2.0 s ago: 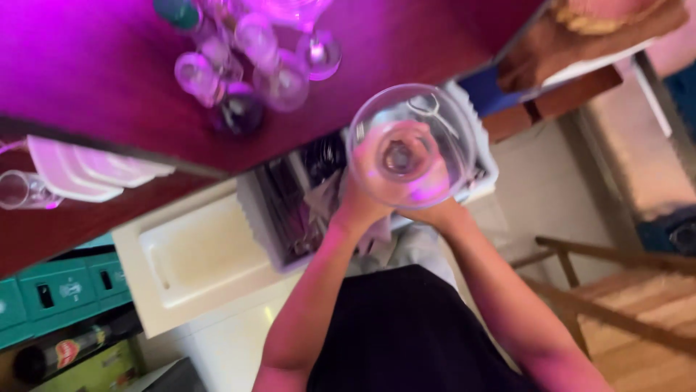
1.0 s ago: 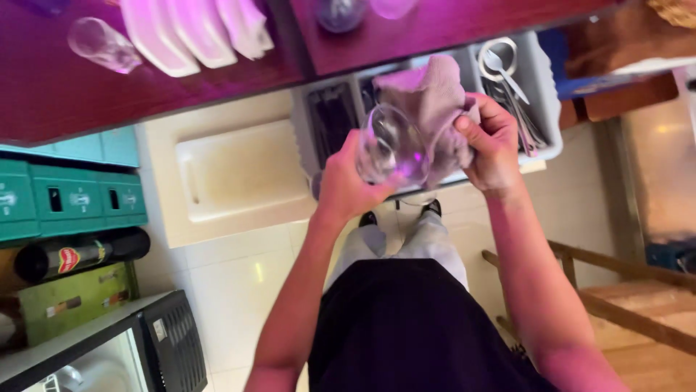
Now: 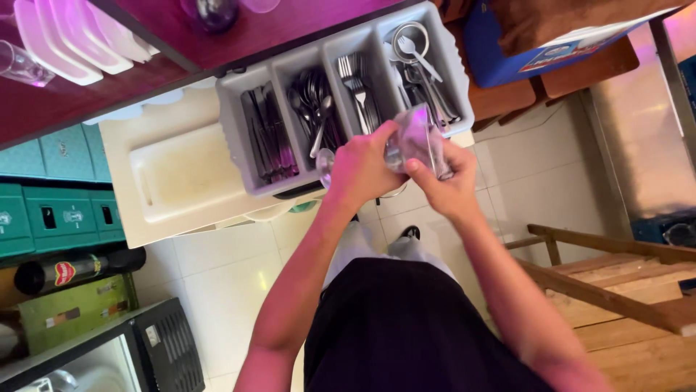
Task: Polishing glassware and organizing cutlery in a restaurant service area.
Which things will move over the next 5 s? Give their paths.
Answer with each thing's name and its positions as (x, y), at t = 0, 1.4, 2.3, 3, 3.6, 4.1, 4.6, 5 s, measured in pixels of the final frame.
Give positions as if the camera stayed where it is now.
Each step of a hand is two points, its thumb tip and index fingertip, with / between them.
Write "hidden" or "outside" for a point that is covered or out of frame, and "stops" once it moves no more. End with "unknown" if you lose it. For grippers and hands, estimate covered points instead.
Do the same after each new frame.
clear margarita glass: (400, 147) (218, 171) (274, 166) (360, 142) (310, 162) (253, 183) (259, 179) (280, 164)
gray polishing cloth: (422, 139) (195, 177) (264, 154) (389, 141) (333, 165) (267, 196) (259, 185) (275, 159)
left hand: (413, 172)/(397, 128) (243, 180)/(217, 158) (290, 199)/(288, 188) (355, 161)/(333, 124) (328, 180)/(285, 145) (272, 197)/(232, 164) (280, 197)/(248, 165) (292, 185)/(300, 179)
right hand: (401, 174)/(405, 146) (195, 165)/(198, 158) (284, 135)/(281, 140) (414, 120)/(396, 128) (340, 142)/(336, 153) (255, 158)/(252, 171) (254, 160)/(256, 171) (289, 137)/(301, 157)

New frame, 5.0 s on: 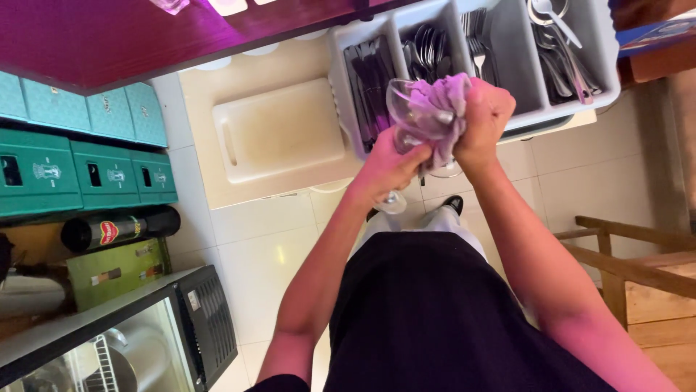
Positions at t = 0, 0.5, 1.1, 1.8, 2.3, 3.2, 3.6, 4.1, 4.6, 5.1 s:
clear margarita glass: (413, 125) (461, 102) (440, 98) (538, 128) outside outside outside outside outside outside
gray polishing cloth: (440, 114) (498, 82) (482, 86) (632, 140) outside outside outside outside outside outside
left hand: (430, 149)/(429, 143) (476, 142)/(471, 135) (442, 135)/(430, 125) (560, 170)/(547, 108) outside outside outside outside outside outside
right hand: (472, 88)/(468, 114) (540, 52)/(513, 69) (515, 66)/(510, 63) (687, 135)/(655, 137) outside outside outside outside outside outside

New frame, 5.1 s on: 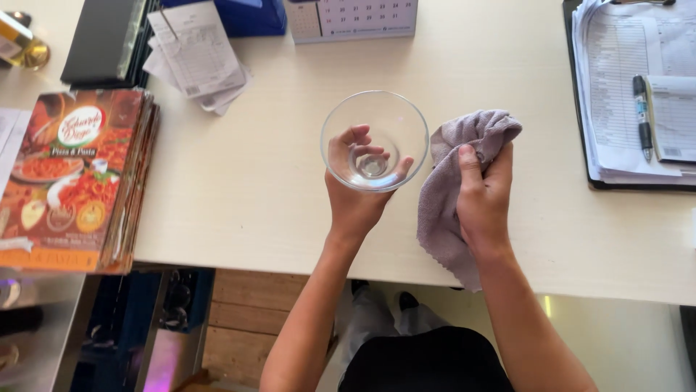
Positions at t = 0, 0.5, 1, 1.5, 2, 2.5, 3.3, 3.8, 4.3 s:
clear margarita glass: (374, 147) (366, 131) (368, 117) (368, 117) hidden hidden hidden hidden hidden
gray polishing cloth: (455, 180) (438, 162) (444, 183) (365, 295) outside outside outside outside outside
left hand: (412, 162)/(368, 129) (402, 144)/(366, 114) (384, 180)/(342, 149) (320, 329)/(296, 319) outside outside outside outside outside
right hand: (467, 147)/(478, 125) (446, 130)/(461, 112) (442, 161)/(458, 154) (365, 309)/(359, 291) outside outside outside outside outside

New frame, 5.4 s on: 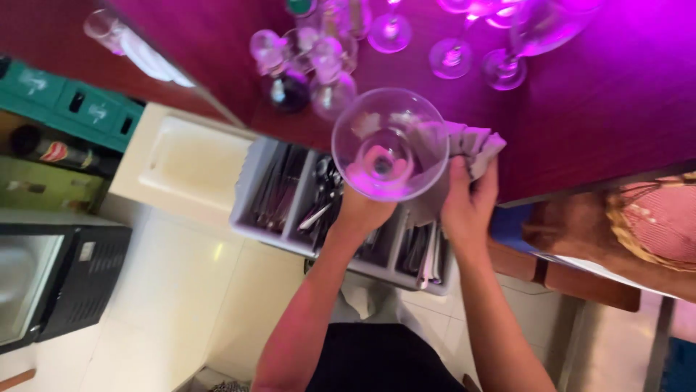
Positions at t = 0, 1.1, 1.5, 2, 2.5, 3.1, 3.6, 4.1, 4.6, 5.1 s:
clear margarita glass: (388, 150) (259, 292) (308, 309) (372, 333) (414, 362) (340, 310) (280, 269) (255, 257) (264, 255) (241, 242)
gray polishing cloth: (457, 155) (269, 295) (319, 326) (388, 363) (424, 376) (431, 301) (297, 295) (230, 270) (234, 249) (218, 238)
left hand: (405, 165)/(395, 166) (245, 291)/(244, 283) (291, 307)/(289, 300) (351, 330)/(351, 321) (404, 372)/(416, 339) (349, 342)/(331, 298) (289, 302)/(276, 262) (265, 267)/(260, 246) (277, 275)/(282, 273) (268, 251)/(257, 222)
right hand: (459, 159)/(471, 137) (275, 323)/(255, 302) (326, 353)/(326, 326) outside/(380, 355) outside/(402, 369) (444, 325)/(439, 305) (310, 294)/(315, 295) (203, 297)/(248, 246) (228, 257)/(247, 242) (213, 251)/(228, 227)

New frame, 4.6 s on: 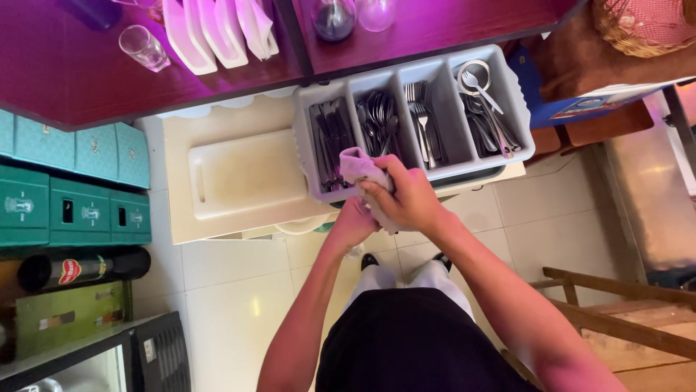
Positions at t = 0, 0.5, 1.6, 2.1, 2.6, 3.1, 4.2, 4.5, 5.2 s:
clear margarita glass: (364, 205) (349, 190) (394, 149) (473, 141) (591, 170) (561, 160) (349, 310) (317, 353) (305, 363)
gray polishing cloth: (365, 177) (355, 165) (428, 155) (534, 110) (617, 134) (551, 151) (363, 280) (324, 327) (317, 277)
left hand: (385, 217)/(387, 214) (378, 184)/(354, 166) (413, 163)/(395, 150) (493, 168)/(481, 152) (597, 218)/(601, 190) (608, 189)/(541, 143) (391, 332)/(292, 334) (348, 377)/(266, 383) (333, 369)/(253, 383)
right hand: (365, 186)/(373, 165) (356, 180)/(360, 150) (459, 139)/(456, 103) (590, 80)/(547, 71) (669, 99)/(585, 96) (585, 119)/(559, 120) (362, 319)/(337, 277) (327, 348)/(308, 329) (321, 253)/(298, 249)

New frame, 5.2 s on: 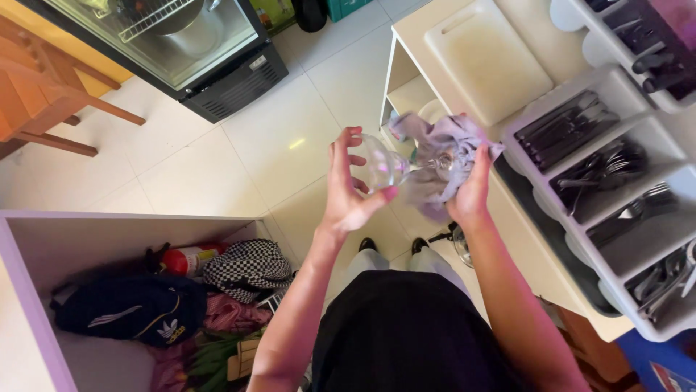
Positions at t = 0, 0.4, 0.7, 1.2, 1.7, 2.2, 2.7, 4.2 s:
clear margarita glass: (389, 167) (432, 169) (423, 174) (386, 195) (274, 285) outside outside outside
gray polishing cloth: (448, 155) (471, 141) (459, 151) (413, 162) (298, 233) (185, 345) outside outside
left hand: (395, 193)/(355, 127) (457, 197)/(412, 128) (459, 203)/(402, 133) (430, 238)/(327, 187) (311, 273)/(264, 272) outside outside outside
right hand: (481, 146)/(471, 125) (476, 138)/(466, 146) (464, 151)/(467, 149) (411, 172)/(412, 165) (303, 240)/(297, 230) (190, 339)/(164, 334) outside outside

